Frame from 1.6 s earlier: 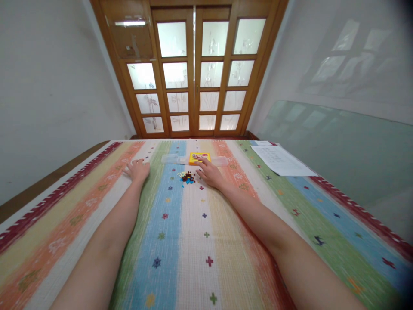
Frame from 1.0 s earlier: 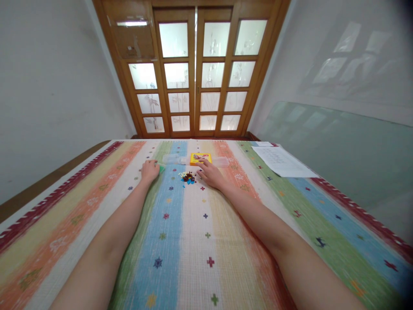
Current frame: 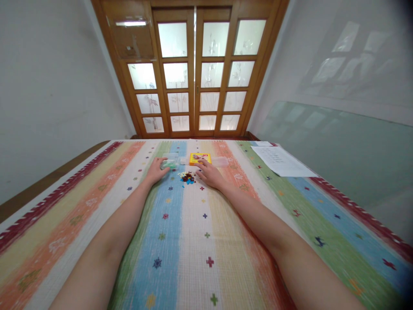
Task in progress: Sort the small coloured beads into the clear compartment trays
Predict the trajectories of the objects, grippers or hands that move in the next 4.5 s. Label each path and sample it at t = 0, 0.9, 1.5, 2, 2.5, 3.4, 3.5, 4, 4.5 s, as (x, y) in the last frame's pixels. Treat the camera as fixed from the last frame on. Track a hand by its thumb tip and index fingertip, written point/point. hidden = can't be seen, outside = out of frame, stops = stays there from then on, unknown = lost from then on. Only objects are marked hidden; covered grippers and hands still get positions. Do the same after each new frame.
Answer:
clear plastic bead box: (169, 164) (193, 172) (192, 168) (190, 167) (187, 161) (166, 155) (164, 154) (170, 155) (174, 158)
left hand: (169, 168)/(168, 160) (194, 175)/(192, 163) (186, 172)/(187, 159) (181, 171)/(185, 160) (182, 168)/(183, 157) (165, 158)/(159, 150) (163, 156)/(158, 148) (166, 153)/(165, 149) (181, 155)/(178, 150)
right hand: (197, 172)/(193, 165) (201, 169)/(197, 168) (205, 164)/(200, 161) (205, 164)/(200, 160) (204, 165)/(198, 158) (202, 166)/(199, 157) (201, 166)/(198, 157) (218, 159)/(218, 155) (212, 163)/(215, 156)

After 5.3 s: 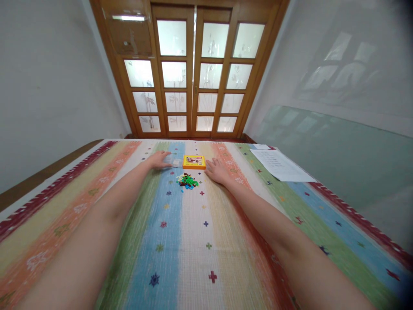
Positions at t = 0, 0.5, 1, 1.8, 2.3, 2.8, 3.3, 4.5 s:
clear plastic bead box: (168, 159) (167, 160) (161, 158) (159, 159) (157, 158) (157, 159) (147, 159) (122, 155)
yellow box: (194, 161) (194, 161) (194, 161) (190, 161) (189, 161) (187, 161) (178, 160) (152, 157)
clear plastic tray: (176, 163) (176, 163) (176, 163) (171, 161) (170, 161) (169, 161) (160, 160) (134, 158)
clear plastic tray: hidden hidden hidden (207, 163) (209, 165) (207, 165) (198, 164) (173, 159)
left hand: (172, 166)/(171, 155) (171, 164)/(170, 153) (154, 156)/(153, 153) (152, 159)/(150, 155) (149, 165)/(146, 158) (150, 170)/(147, 159) (138, 173)/(135, 162) (142, 178)/(144, 173)
right hand: (206, 171)/(207, 161) (205, 171)/(207, 161) (205, 170)/(205, 162) (203, 170)/(204, 162) (211, 169)/(211, 165) (209, 169)/(209, 164) (200, 169)/(200, 163) (179, 163)/(179, 158)

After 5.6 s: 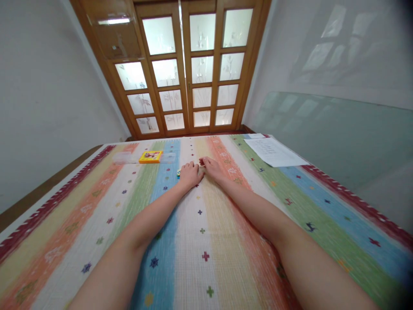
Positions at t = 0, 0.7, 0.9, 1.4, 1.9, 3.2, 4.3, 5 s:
pile of small coloured beads: (181, 174) (189, 174) (188, 175) (189, 171) hidden (157, 176) (163, 174) (162, 173)
left hand: (203, 173)/(198, 169) (194, 174)/(192, 173) (194, 176)/(193, 173) (194, 172)/(193, 171) (192, 171)/(193, 172) (188, 170)/(188, 171) (169, 173)/(172, 170) (170, 173)/(168, 172)
right hand: (204, 159)/(199, 162) (203, 159)/(199, 163) (202, 160)/(198, 163) (201, 160)/(198, 164) (201, 160)/(198, 164) (198, 164)/(196, 169) stops

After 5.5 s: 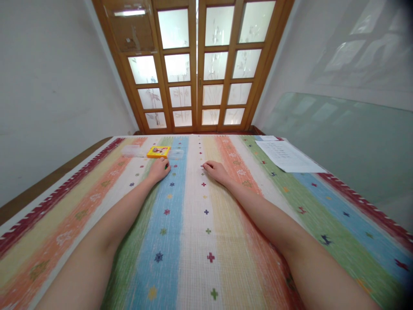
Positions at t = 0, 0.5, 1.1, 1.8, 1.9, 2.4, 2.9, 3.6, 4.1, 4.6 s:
pile of small coloured beads: (165, 168) (158, 167) (159, 167) (157, 165) (158, 165) (157, 167) (156, 169) (158, 166) (157, 167) (153, 170)
left hand: (170, 167)/(169, 168) (162, 166)/(161, 167) (164, 167)/(164, 168) (163, 165)/(161, 164) (163, 165)/(161, 165) (162, 166)/(160, 163) (155, 163)/(154, 163) (163, 166)/(163, 165) (162, 164)/(163, 164) (187, 166)/(188, 163)

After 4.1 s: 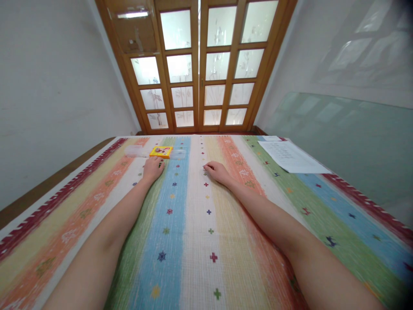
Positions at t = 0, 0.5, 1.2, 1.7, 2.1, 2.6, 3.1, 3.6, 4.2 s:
left hand: (165, 164)/(165, 164) (190, 166)/(190, 164) (189, 164)/(190, 162) (189, 165)/(190, 163) (194, 169)/(194, 165) (199, 181)/(197, 169) (199, 181)/(195, 170) (196, 182)/(193, 171) (192, 180)/(185, 169)
right hand: (206, 167)/(205, 170) (204, 170)/(204, 172) (204, 171)/(203, 172) (204, 171)/(203, 172) (206, 170)/(205, 171) (205, 179)/(204, 170) (206, 184)/(207, 174) (209, 183)/(209, 174) (224, 182)/(227, 172)

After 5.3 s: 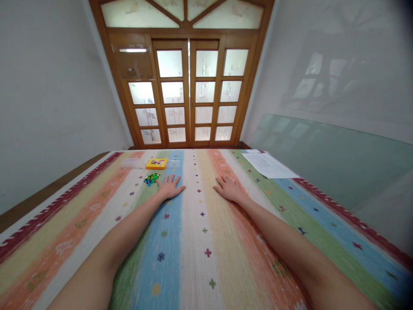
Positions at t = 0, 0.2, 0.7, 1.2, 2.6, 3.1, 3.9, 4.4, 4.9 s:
left hand: (185, 186)/(180, 177) (186, 186)/(180, 177) (185, 187)/(180, 178) (184, 190)/(181, 179) (195, 198)/(193, 184) (194, 197)/(193, 184) unknown

